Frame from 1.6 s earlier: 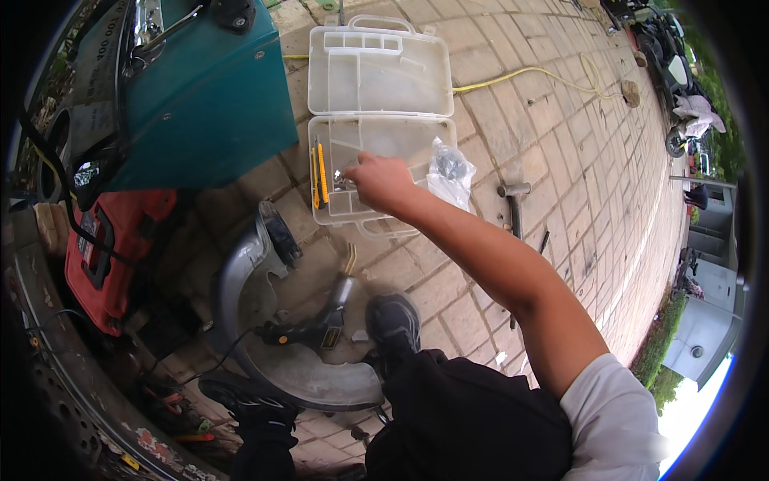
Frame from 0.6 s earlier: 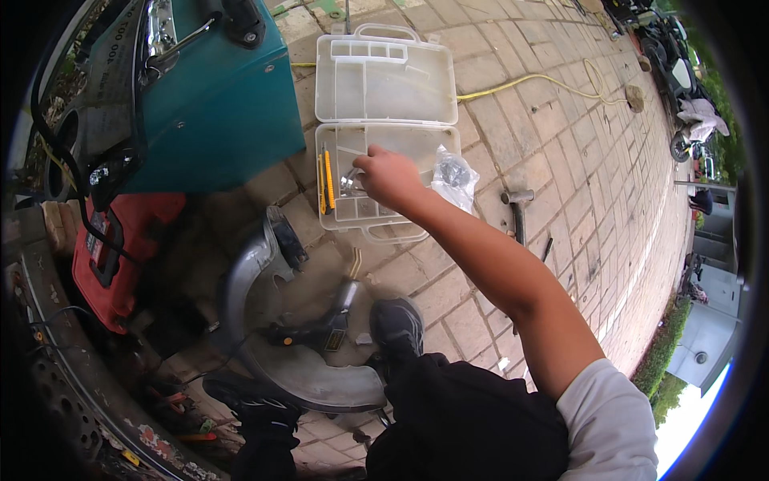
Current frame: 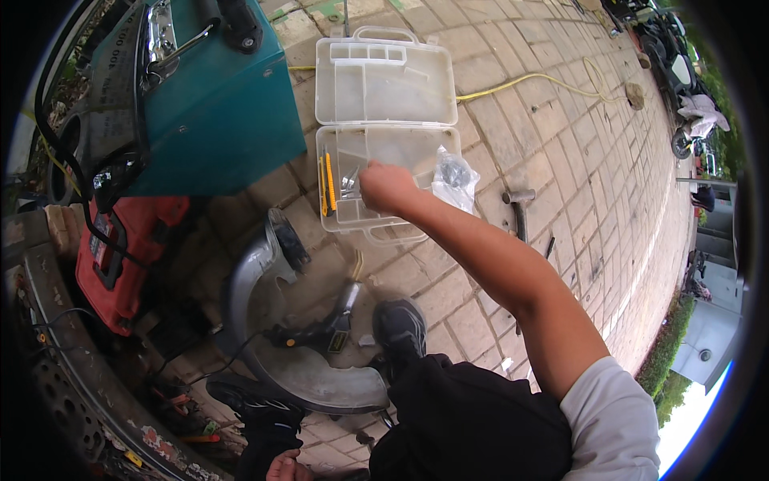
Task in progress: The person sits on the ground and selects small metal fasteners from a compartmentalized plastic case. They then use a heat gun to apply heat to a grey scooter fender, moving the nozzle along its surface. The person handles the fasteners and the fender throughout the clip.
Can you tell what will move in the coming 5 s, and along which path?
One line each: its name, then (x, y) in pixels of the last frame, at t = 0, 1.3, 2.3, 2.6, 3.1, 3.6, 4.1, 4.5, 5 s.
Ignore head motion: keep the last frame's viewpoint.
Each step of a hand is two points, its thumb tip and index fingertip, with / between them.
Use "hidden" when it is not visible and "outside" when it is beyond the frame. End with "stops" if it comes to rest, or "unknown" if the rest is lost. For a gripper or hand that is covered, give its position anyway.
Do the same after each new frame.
clear zip bag of metal fasteners: (454, 179) (454, 179) (454, 179) (454, 179) (454, 179) (454, 179) (459, 137) (417, 134) (454, 122)
left hand: (286, 457)/(294, 450) (291, 460)/(300, 451) (290, 471)/(290, 461) outside outside (290, 477)/(285, 459) (310, 459)/(304, 446) (317, 454)/(313, 443) (317, 452)/(312, 441)
right hand: (372, 191)/(370, 189) (361, 179)/(359, 178) (378, 310)/(368, 292) (383, 402)/(366, 383) (411, 371)/(396, 359) (434, 246)/(432, 234) (459, 185)/(493, 145) (433, 167)/(443, 119) (455, 148)/(467, 134)

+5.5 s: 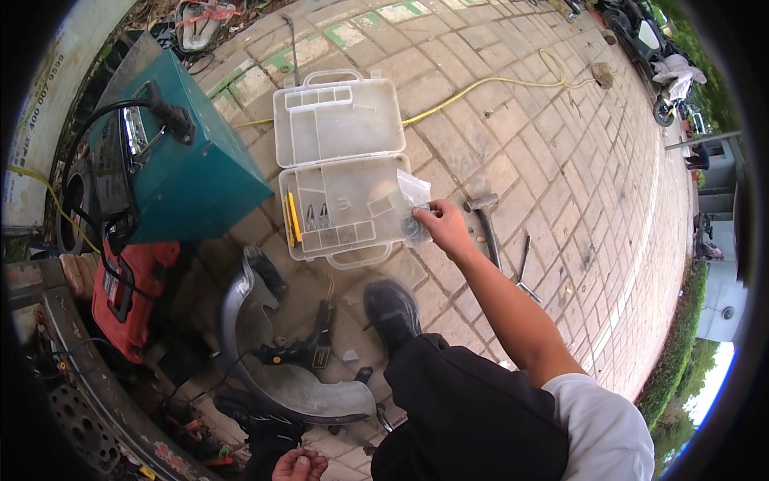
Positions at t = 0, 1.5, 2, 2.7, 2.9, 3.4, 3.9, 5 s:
clear zip bag of metal fasteners: (415, 208) (342, 117) stops
right hand: (414, 210)/(423, 212) (403, 165)/(403, 166) (360, 237)/(362, 234) (404, 186)/(402, 168) (403, 179)/(401, 162) (407, 182)/(400, 163) (460, 157)/(460, 157) (379, 171)/(384, 170)

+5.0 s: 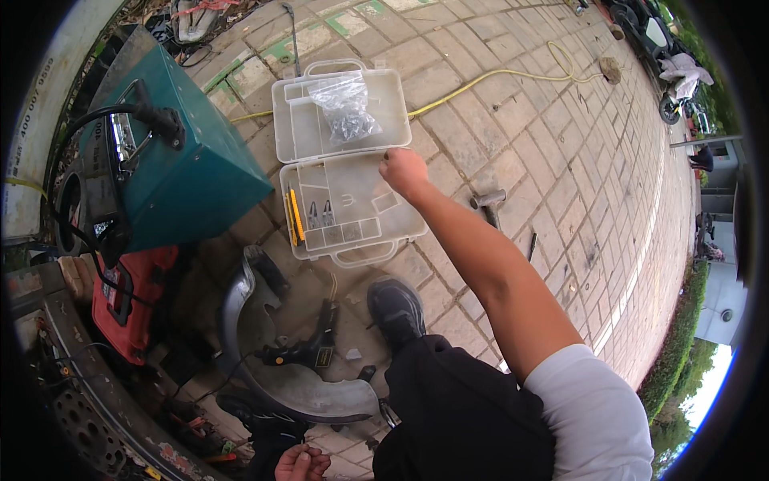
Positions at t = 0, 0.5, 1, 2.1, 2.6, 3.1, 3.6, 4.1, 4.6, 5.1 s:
left hand: (306, 455)/(304, 445) (305, 454)/(304, 445) (307, 456)/(308, 447) (307, 452)/(308, 444) (306, 452)/(308, 443) (304, 452)/(306, 443) (304, 451)/(305, 443) (303, 451)/(307, 442) (304, 452)/(307, 442) (288, 428)/(285, 418)
right hand: (384, 165)/(388, 164) (388, 165)/(389, 164) (414, 144)/(418, 148) (387, 160)/(393, 158) (468, 156)/(470, 159) (453, 153)/(459, 158) (429, 170)/(419, 154) (415, 174)/(407, 158) (409, 155)/(413, 153) (420, 195)/(430, 192)

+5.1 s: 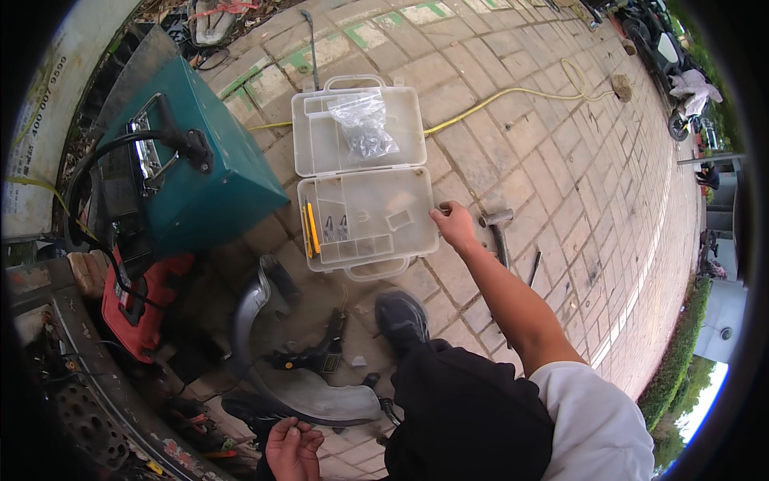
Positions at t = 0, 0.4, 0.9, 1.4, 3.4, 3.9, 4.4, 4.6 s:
clear plastic compartment case: (363, 177) (366, 177) (390, 195) (403, 230) (371, 180) (374, 196) stops
left hand: (296, 430)/(293, 420) (299, 383)/(307, 373) (292, 285)/(298, 275) (333, 273)/(337, 275) (309, 413)/(311, 402) outside outside outside
right hand: (431, 211)/(440, 208) (432, 202)/(432, 206) (466, 217)/(463, 220) (493, 261)/(485, 264) (438, 204)/(440, 198) (517, 341)/(504, 354) (593, 365)/(552, 376) (561, 351)/(530, 359)

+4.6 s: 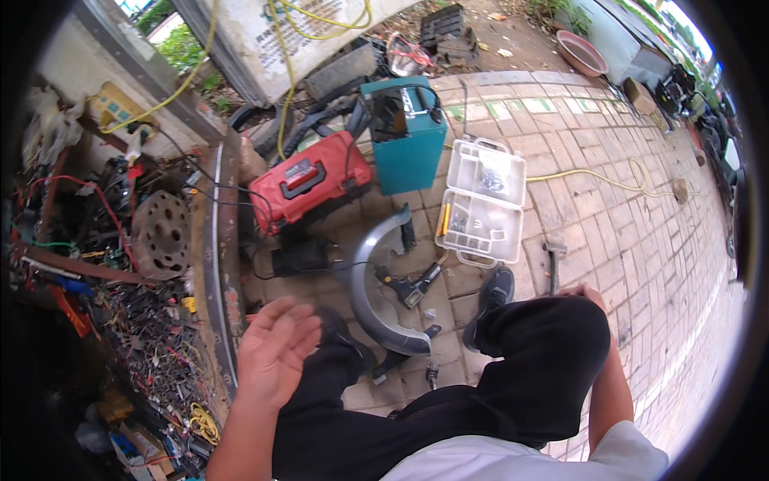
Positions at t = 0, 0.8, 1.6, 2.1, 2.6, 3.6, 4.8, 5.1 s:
small metal wire staple: hidden hidden (438, 276) (439, 273) (441, 273) (443, 309) (396, 266) (388, 258)
left hand: (285, 322)/(287, 301) (352, 320)/(349, 306) (432, 278)/(429, 272) (434, 277)/(431, 271) (434, 279)/(434, 275) (438, 309)/(436, 303) (403, 288)/(403, 284) (395, 286)/(393, 284)
right hand: (582, 283)/(562, 297) (431, 292)/(428, 289) (444, 281)/(444, 275) (448, 278)/(446, 275) (453, 280)/(451, 275) (476, 248)/(478, 246) (438, 292)/(439, 297) (443, 291)/(442, 295)

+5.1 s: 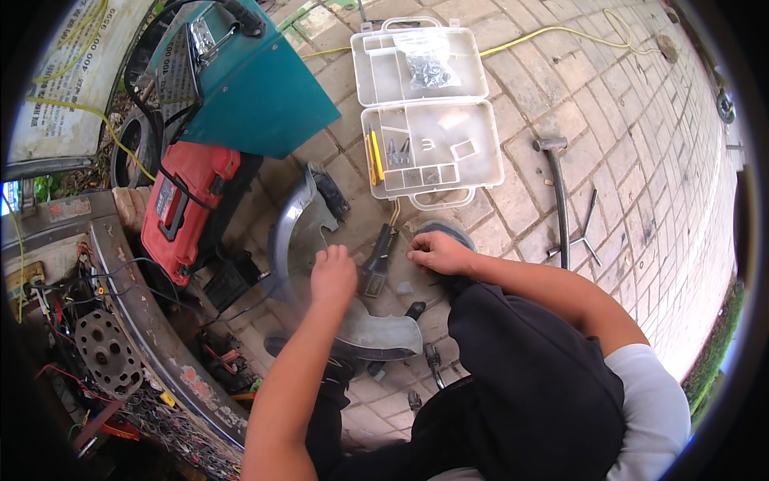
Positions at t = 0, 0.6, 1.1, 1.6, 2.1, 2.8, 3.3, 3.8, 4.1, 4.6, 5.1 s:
black plastic-welding heat gun: (371, 272) (367, 273) (396, 240) (373, 320) (354, 358) (351, 372) (345, 385) stops
small metal wire staple: (323, 238) hidden hidden hidden (202, 404) (206, 392) (208, 395) (209, 394) (213, 393) stops
left hand: (347, 271)/(344, 268) (372, 322)/(345, 313) (325, 332)/(315, 310) (211, 369)/(205, 339) (188, 412)/(190, 392) (198, 402)/(193, 390) (203, 407)/(201, 396) (205, 405)/(205, 396) (207, 405)/(206, 396) (212, 400)/(209, 390) (214, 399)/(210, 388)
right hand: (410, 256)/(413, 258) (425, 330)/(374, 295) (397, 286)/(379, 254) (385, 343)/(348, 311) (382, 363)/(336, 341) (377, 363)/(330, 349) (368, 359)/(323, 357) (369, 357)/(324, 356) stops

